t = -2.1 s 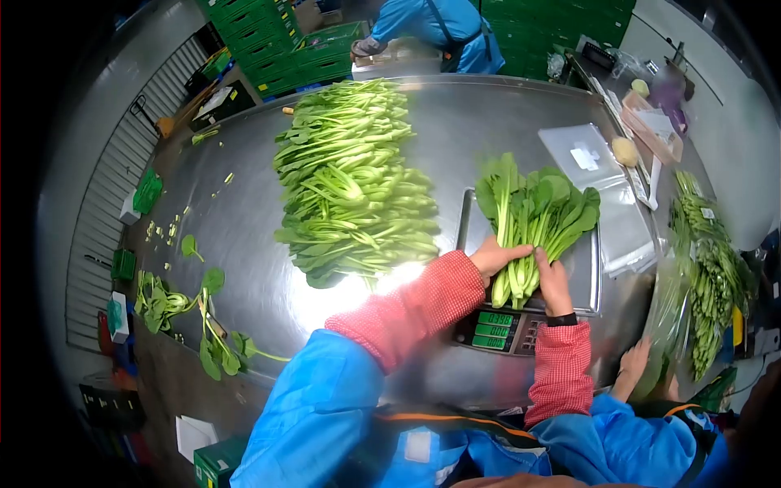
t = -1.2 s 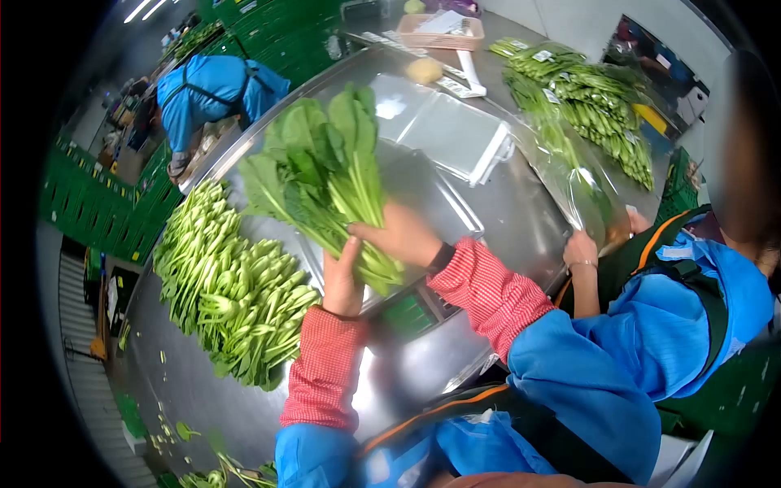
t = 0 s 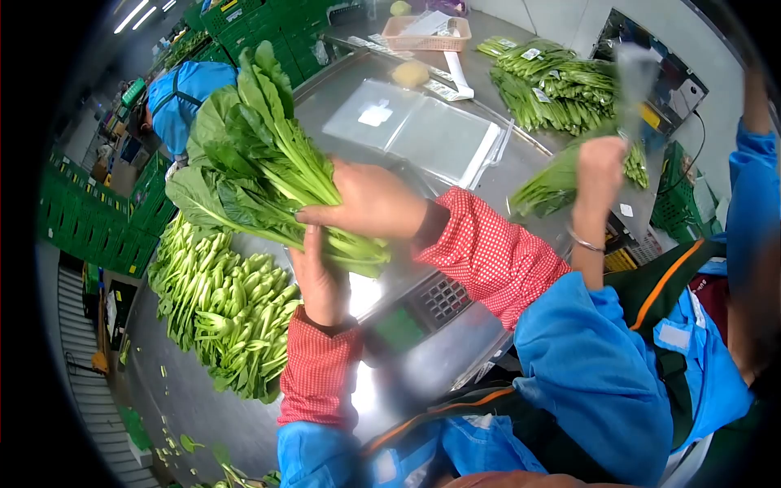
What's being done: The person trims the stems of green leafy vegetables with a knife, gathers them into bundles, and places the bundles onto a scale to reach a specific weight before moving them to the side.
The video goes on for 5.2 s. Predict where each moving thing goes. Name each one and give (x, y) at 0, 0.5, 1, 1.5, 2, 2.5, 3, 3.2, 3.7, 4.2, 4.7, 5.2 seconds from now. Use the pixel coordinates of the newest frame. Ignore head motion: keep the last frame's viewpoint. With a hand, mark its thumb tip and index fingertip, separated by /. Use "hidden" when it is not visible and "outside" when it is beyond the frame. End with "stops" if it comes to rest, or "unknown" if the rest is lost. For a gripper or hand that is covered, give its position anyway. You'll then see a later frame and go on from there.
bundle of leafy greens: (269, 171) (302, 166) (439, 107) (434, 122) (431, 135) (431, 135) (431, 135) (431, 135) (431, 135) (431, 135) (431, 135) hidden
bundle of leafy greens: hidden hidden hidden hidden hidden (205, 340) (199, 384) (221, 404) (248, 427) (248, 427) (255, 434) (277, 439)
left hand: (305, 224)/(310, 198) (343, 212)/(342, 194) (466, 122)/(451, 130) (475, 144)/(457, 147) (342, 386)/(346, 377) (235, 385)/(237, 376) (212, 395)/(219, 376) (240, 420)/(239, 408) (270, 431)/(270, 422) (269, 431)/(270, 421) (269, 444)/(274, 425) (303, 453)/(307, 435)
right hand: (308, 215)/(325, 173) (347, 202)/(348, 171) (465, 115)/(464, 108) (462, 129)/(464, 116) (322, 362)/(318, 350) (221, 337)/(219, 312) (227, 391)/(232, 375) (240, 391)/(234, 376) (212, 307)/(202, 287) (222, 310)/(218, 291) (243, 419)/(219, 403) (274, 413)/(270, 399)

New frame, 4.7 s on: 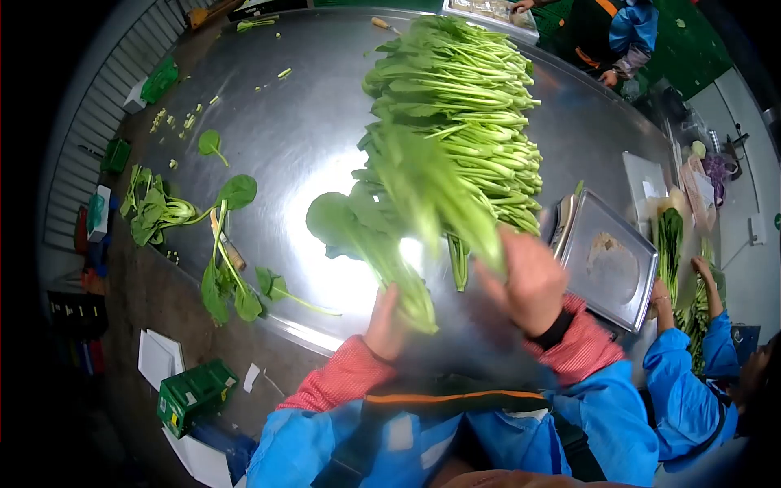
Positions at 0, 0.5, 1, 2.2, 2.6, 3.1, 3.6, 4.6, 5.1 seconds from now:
bundle of leafy greens: (378, 254) (372, 274) (361, 284) (323, 285) (326, 291) (333, 282) (298, 292) (620, 250) (613, 259)
left hand: (392, 284)/(410, 270) (393, 321)/(406, 306) (384, 333)/(390, 314) (343, 320)/(356, 306) (347, 326)/(357, 310) (351, 313)/(366, 300) (314, 332)/(331, 320) (612, 305)/(606, 258) (504, 283)/(501, 270)
right hand: (482, 263)/(503, 228) (425, 262)/(434, 246) (389, 287)/(402, 259) (488, 279)/(516, 261) (531, 302)/(546, 292) (384, 342)/(385, 319) (398, 308)/(406, 298) (621, 294)/(631, 290) (507, 187)/(514, 164)

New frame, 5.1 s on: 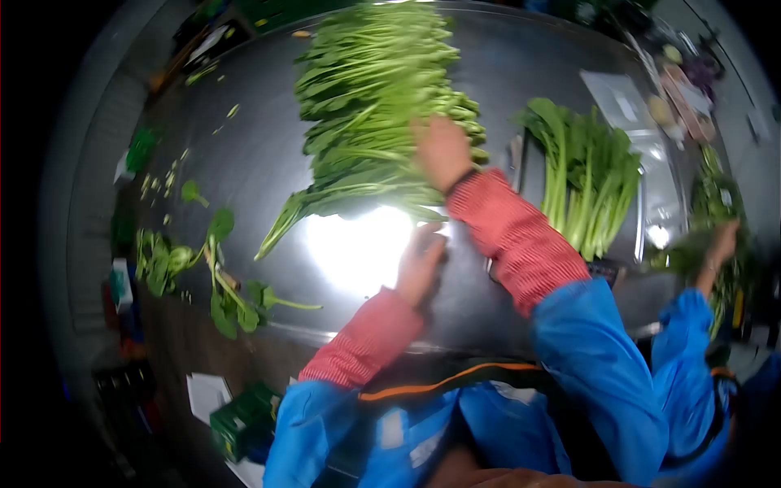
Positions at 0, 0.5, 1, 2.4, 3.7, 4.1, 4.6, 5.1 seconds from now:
bundle of leafy greens: (586, 183) (586, 183) (586, 183) (586, 183) (586, 183) (591, 181) (698, 158) (695, 170)
leafy green stalk: (390, 140) (375, 165) (495, 183) hidden hidden hidden hidden hidden
left hand: (444, 241)/(441, 227) (402, 241)/(406, 230) (415, 274)/(435, 279) (401, 268)/(409, 273) (548, 203)/(533, 192) (609, 194)/(605, 194) (712, 181)/(707, 169) (702, 201)/(700, 183)
right hand: (425, 144)/(422, 119) (419, 189)/(427, 185) (534, 248)/(554, 234) (481, 179)/(484, 177) (632, 212)/(630, 228) (614, 191)/(602, 193) (712, 177)/(703, 172) (694, 197)/(694, 199)

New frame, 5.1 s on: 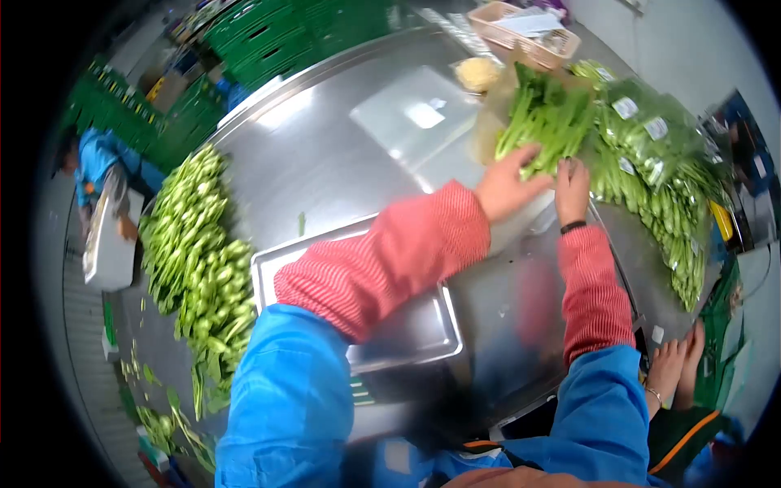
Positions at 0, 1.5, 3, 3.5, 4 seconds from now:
bundle of leafy greens: (543, 122) (461, 168) stops
bundle of leafy greens: hidden (200, 320) (228, 411) (241, 445) (198, 356)
left hand: (550, 181)/(539, 148) (178, 343)/(207, 338) (234, 435)/(244, 428) (241, 461)/(242, 445) (248, 438)/(230, 399)
right hand: (561, 160)/(570, 159) (182, 319)/(204, 296) (239, 419)/(249, 407) (240, 464)/(216, 441) (222, 427)/(223, 394)

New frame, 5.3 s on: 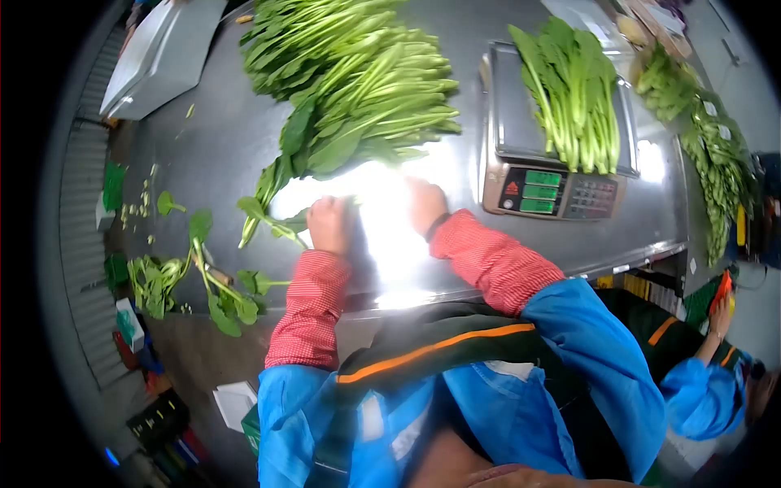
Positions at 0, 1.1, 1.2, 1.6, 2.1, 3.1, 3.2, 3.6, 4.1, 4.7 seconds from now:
small handful of leafy greens: hidden (376, 188) (368, 205) (350, 240) (309, 250) (306, 229) (313, 237) (291, 304) (294, 296) (361, 180)
left hand: (348, 209)/(346, 197) (377, 285)/(380, 274) (378, 280)/(376, 265) (357, 262)/(367, 256) (317, 297)/(317, 283) (350, 259)/(354, 254) (354, 257)/(353, 254) (323, 316)/(325, 307) (325, 319)/(352, 295) (395, 280)/(402, 261)
right hand: (401, 194)/(403, 170) (408, 220)/(403, 200) (397, 239)/(392, 210) (362, 254)/(357, 241) (330, 202)/(337, 190) (393, 186)/(390, 161) (390, 184)/(391, 159) (334, 272)/(320, 251) (331, 321)/(316, 302) (401, 240)/(397, 209)

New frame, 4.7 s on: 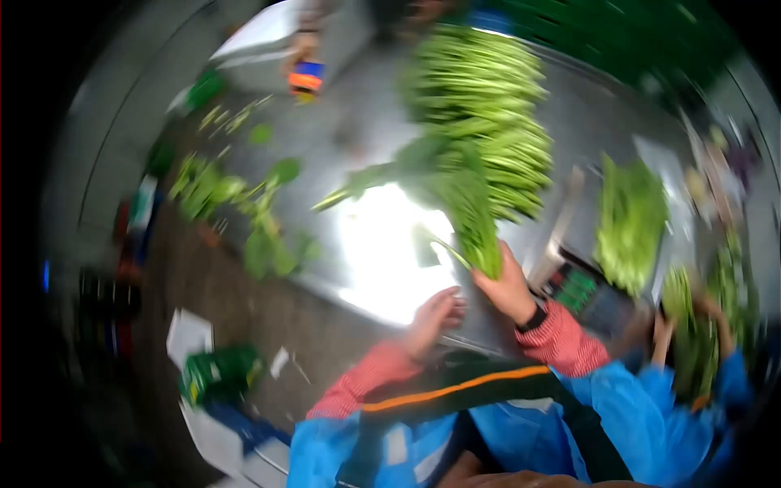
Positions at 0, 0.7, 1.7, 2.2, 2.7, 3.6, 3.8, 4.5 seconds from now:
bundle of leafy greens: (630, 226) (630, 226) (630, 226) (630, 226) (630, 226) (635, 230) (634, 225) (698, 215)
small handful of leafy greens: (470, 213) (641, 239) hidden hidden hidden hidden hidden hidden
thin leafy green stalk: hidden hidden (652, 241) (533, 255) (485, 277) (592, 194) (612, 190) (688, 193)
left hand: (451, 299)/(458, 290) (496, 299)/(500, 296) (513, 308)/(518, 306) (551, 271)/(555, 268) (505, 296)/(508, 298) (601, 231)/(600, 228) (616, 226)/(617, 223) (687, 236)/(688, 230)
right hand: (475, 270)/(482, 247) (646, 243)/(662, 248) (643, 246)/(650, 255) (542, 297)/(547, 289) (549, 287)/(551, 282) (655, 245)/(652, 267) (637, 236)/(636, 251) (696, 244)/(698, 239)

